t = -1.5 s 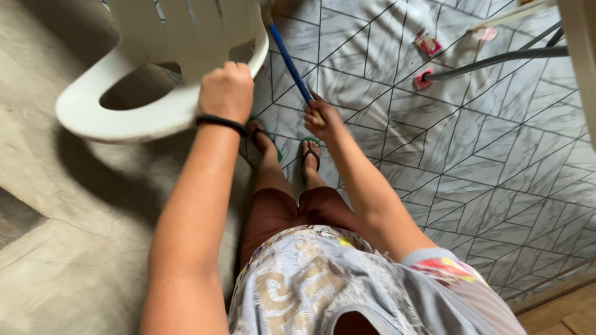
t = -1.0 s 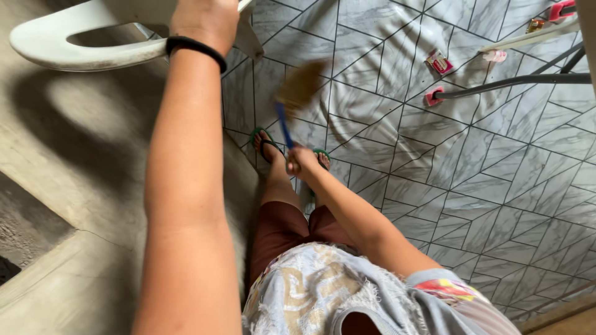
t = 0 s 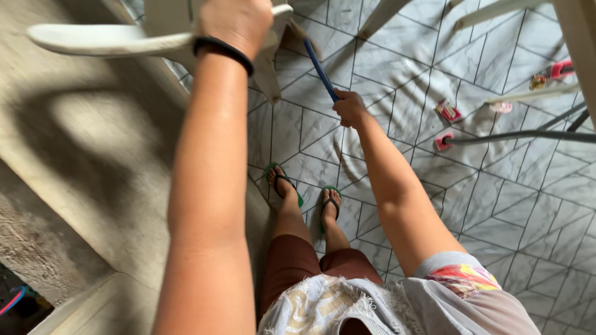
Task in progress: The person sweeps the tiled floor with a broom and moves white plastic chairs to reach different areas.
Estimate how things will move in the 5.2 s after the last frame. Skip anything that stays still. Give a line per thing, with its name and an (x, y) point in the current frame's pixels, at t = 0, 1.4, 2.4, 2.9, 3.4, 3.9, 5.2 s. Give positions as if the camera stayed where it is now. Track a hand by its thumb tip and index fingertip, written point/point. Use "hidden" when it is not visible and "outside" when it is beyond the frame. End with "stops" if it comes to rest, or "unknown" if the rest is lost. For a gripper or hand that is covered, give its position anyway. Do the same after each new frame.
blue-handled straw broom: (311, 52) (374, 126) (433, 169) (475, 223) (494, 237) (519, 213) (521, 192)
white plastic chair: (182, 37) (402, 144) stops
left hand: outside/(252, 9) (369, 142)/(377, 115) (386, 179)/(402, 162) (424, 202)/(448, 191) (515, 246)/(533, 230) (519, 244)/(534, 227) outside
right hand: (337, 104)/(334, 98) (362, 169)/(362, 159) (404, 202)/(408, 200) (449, 300)/(453, 284) (491, 244)/(493, 255) (513, 287)/(505, 266) (524, 226)/(516, 213)

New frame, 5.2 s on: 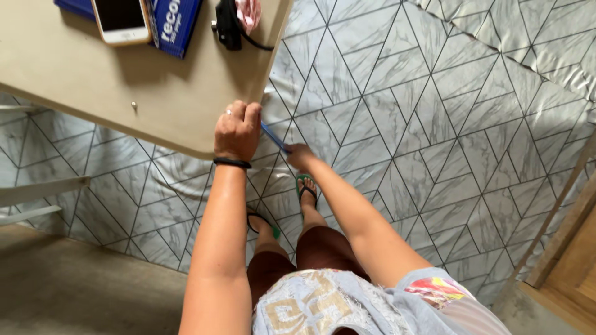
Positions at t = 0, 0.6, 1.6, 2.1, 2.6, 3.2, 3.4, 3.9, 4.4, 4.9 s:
blue-handled straw broom: (268, 132) (301, 106) (284, 105) (320, 73) (289, 78) (275, 117) (284, 118) (355, 131) (303, 118) (265, 150)
left hand: (255, 107)/(255, 107) (255, 108)/(255, 108) (294, 125)/(297, 121) (321, 138)/(317, 126) (324, 134)/(318, 120) (326, 173)/(323, 158) (315, 189)/(313, 175) (296, 201)/(290, 189) (288, 200)/(281, 189) (203, 232)/(194, 222)
right hand: (295, 157)/(288, 149) (349, 161)/(338, 145) (305, 145)/(305, 135) (321, 123)/(319, 121) (300, 147)/(300, 133) (305, 174)/(307, 173) (336, 184)/(331, 167) (355, 164)/(355, 166) (326, 176)/(327, 159) (291, 192)/(293, 176)

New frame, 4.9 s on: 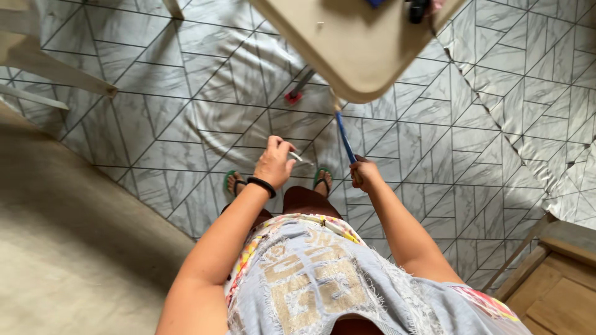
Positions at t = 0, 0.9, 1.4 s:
blue-handled straw broom: (340, 121) (327, 143) (345, 156)
left hand: (294, 161)/(292, 149) (249, 168)/(248, 155) (305, 183)/(307, 172)
right hand: (352, 165)/(353, 154) (380, 195)/(371, 180) (351, 183)/(350, 179)

